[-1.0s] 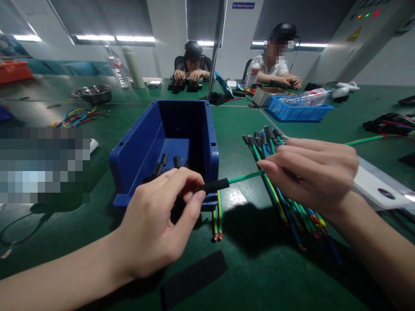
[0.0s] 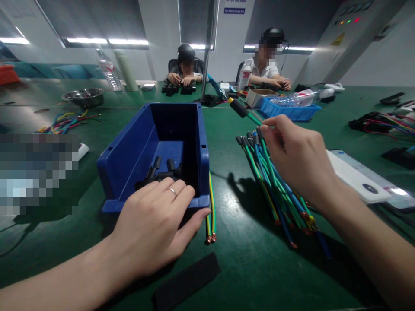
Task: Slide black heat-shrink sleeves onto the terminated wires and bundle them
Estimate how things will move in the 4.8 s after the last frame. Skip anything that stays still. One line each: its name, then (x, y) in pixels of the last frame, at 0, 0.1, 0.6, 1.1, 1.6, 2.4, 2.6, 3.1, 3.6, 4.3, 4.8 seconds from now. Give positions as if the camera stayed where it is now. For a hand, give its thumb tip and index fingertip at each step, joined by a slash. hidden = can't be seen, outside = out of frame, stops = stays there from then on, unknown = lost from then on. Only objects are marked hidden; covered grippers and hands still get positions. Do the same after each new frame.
green-yellow wire with black sleeve: (272, 140) (272, 142) (272, 149) (274, 159) (276, 166) hidden hidden hidden hidden hidden hidden
green-yellow wire with ring terminal: (212, 194) (212, 194) (212, 194) (212, 194) (212, 194) (213, 181) (214, 181) (221, 184) (232, 183) (234, 188) (256, 176)
left hand: (204, 210)/(191, 205) (204, 210)/(190, 206) (205, 209)/(191, 204) (204, 210)/(190, 207) (204, 210)/(189, 206) (210, 214)/(187, 199) (208, 211)/(188, 197) (206, 209)/(189, 201) (199, 211)/(198, 200) (187, 216)/(206, 207) (190, 212)/(212, 209)
right hand: (263, 131)/(259, 131) (264, 134)/(256, 122) (267, 143)/(260, 138) (265, 148)/(263, 145) (258, 151)/(261, 149) (212, 253)/(206, 176) (216, 251)/(206, 179) (213, 215)/(219, 188) (235, 185)/(224, 167) (224, 174)/(234, 170) (238, 163)/(233, 156)

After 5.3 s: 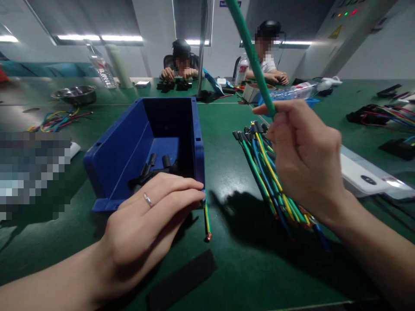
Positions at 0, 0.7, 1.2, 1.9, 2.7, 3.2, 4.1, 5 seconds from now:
green-yellow wire with ring terminal: (268, 104) (249, 158) (254, 162) (253, 159) (271, 155) (261, 167) (263, 161) (259, 159)
black heat-shrink sleeve: hidden (188, 198) (187, 197) (183, 183) (175, 175) (184, 188) (193, 179) (197, 177)
left hand: (185, 208)/(205, 199) (196, 200)/(194, 191) (196, 200)/(195, 189) (193, 190)/(193, 180) (184, 180)/(181, 175) (192, 190)/(195, 183) (179, 173)/(185, 181) (183, 178)/(186, 192)
right hand: (275, 119)/(257, 113) (243, 161)/(258, 164) (236, 162)/(252, 166) (240, 158)/(231, 156) (241, 162)/(242, 164) (230, 177)/(231, 180) (234, 171)/(229, 171) (226, 171)/(227, 164)

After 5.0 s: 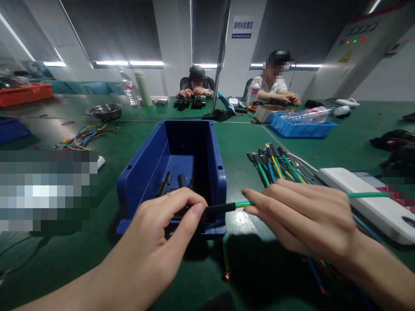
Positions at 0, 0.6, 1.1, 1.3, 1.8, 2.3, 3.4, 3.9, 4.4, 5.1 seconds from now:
green-yellow wire with ring terminal: (289, 200) (289, 202) (286, 206) (286, 206) (282, 206) (284, 204) (298, 208) (293, 208) (291, 208) (286, 210)
left hand: (206, 209)/(207, 223) (207, 206)/(204, 229) (205, 212)/(206, 236) (201, 214)/(209, 231) (215, 235)/(215, 202) (213, 229)/(218, 209) (210, 216)/(207, 226) (202, 201)/(200, 218) (213, 216)/(215, 210) (208, 208)/(211, 208)
right hand: (249, 204)/(250, 196) (247, 206)/(249, 199) (247, 211)/(249, 207) (249, 213)/(255, 214) (247, 211)/(252, 211) (248, 211)/(255, 211) (252, 209)/(256, 211) (252, 209)/(242, 202) (250, 211)/(238, 200) (253, 210)/(238, 198)

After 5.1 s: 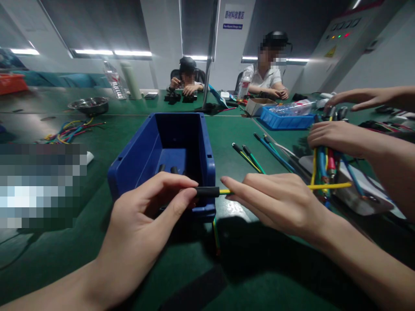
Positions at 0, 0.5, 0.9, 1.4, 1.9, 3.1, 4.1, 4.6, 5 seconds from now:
green-yellow wire with ring terminal: (266, 189) (267, 189) (282, 174) (297, 194) (295, 191) (294, 209) (282, 191) (272, 176) (272, 176)
black heat-shrink sleeve: (206, 192) (205, 189) (232, 140) (259, 131) (268, 136) (246, 150) (253, 146) stops
left hand: (197, 192)/(200, 191) (191, 186)/(192, 176) (209, 217)/(208, 209) (210, 219)/(205, 213) (210, 221)/(205, 215) (210, 221)/(206, 214) (210, 220)/(207, 213) (210, 220)/(206, 215) (211, 221)/(202, 209)
right hand: (239, 193)/(225, 183) (237, 195)/(226, 180) (253, 163)/(245, 147) (268, 152)/(262, 140) (279, 161)/(270, 151) (264, 172)/(250, 166) (265, 167)/(262, 172) (236, 178)/(224, 170) (222, 197)/(209, 191)

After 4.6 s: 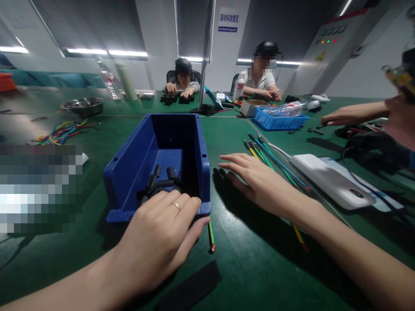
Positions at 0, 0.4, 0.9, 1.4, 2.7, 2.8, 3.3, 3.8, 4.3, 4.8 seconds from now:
green-yellow wire with ring terminal: (211, 231) (211, 231) (216, 212) (217, 216) (248, 194) (250, 188) (252, 164) (265, 186) (269, 189) (265, 182)
dark blue plastic parts bin: (165, 167) (164, 166) (161, 164) (153, 138) (159, 168) stops
left hand: (205, 216)/(201, 212) (206, 218)/(198, 206) (208, 225)/(195, 222) (198, 214)/(190, 222) (215, 230)/(189, 199) (212, 226)/(189, 204) (208, 221)/(189, 208) (208, 218)/(184, 206) (207, 218)/(193, 197) (182, 192)/(187, 189)
right hand: (230, 177)/(219, 169) (217, 195)/(205, 190) (216, 198)/(208, 198) (218, 197)/(212, 201) (235, 182)/(230, 165) (235, 173)/(229, 159) (239, 152)/(238, 153) (238, 151)/(232, 155) (243, 153)/(241, 158) (247, 141)/(249, 153)

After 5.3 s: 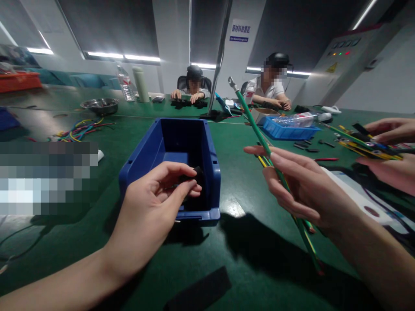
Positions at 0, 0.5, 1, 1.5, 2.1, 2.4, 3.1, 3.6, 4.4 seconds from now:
green-yellow wire with ring terminal: (276, 166) (283, 185) (273, 191) (281, 183) (286, 199) (278, 188) (282, 191) (282, 197) (286, 196)
black heat-shrink sleeve: (196, 175) (187, 168) (190, 178) (186, 180) (185, 182) (185, 183) (186, 183) (201, 201) (213, 200)
left hand: (197, 181)/(193, 176) (190, 171)/(197, 162) (192, 184)/(207, 164) (181, 186)/(196, 171) (183, 186)/(200, 172) (183, 186)/(201, 174) (186, 189)/(200, 174) (197, 204)/(217, 192) (198, 190)/(208, 197)
right hand: (268, 155)/(245, 147) (265, 175)/(249, 152) (271, 195)/(267, 192) (266, 177)/(255, 174) (269, 195)/(260, 190) (262, 185)/(249, 181) (253, 190)/(253, 184) (248, 197)/(244, 189) (244, 198)/(241, 190)

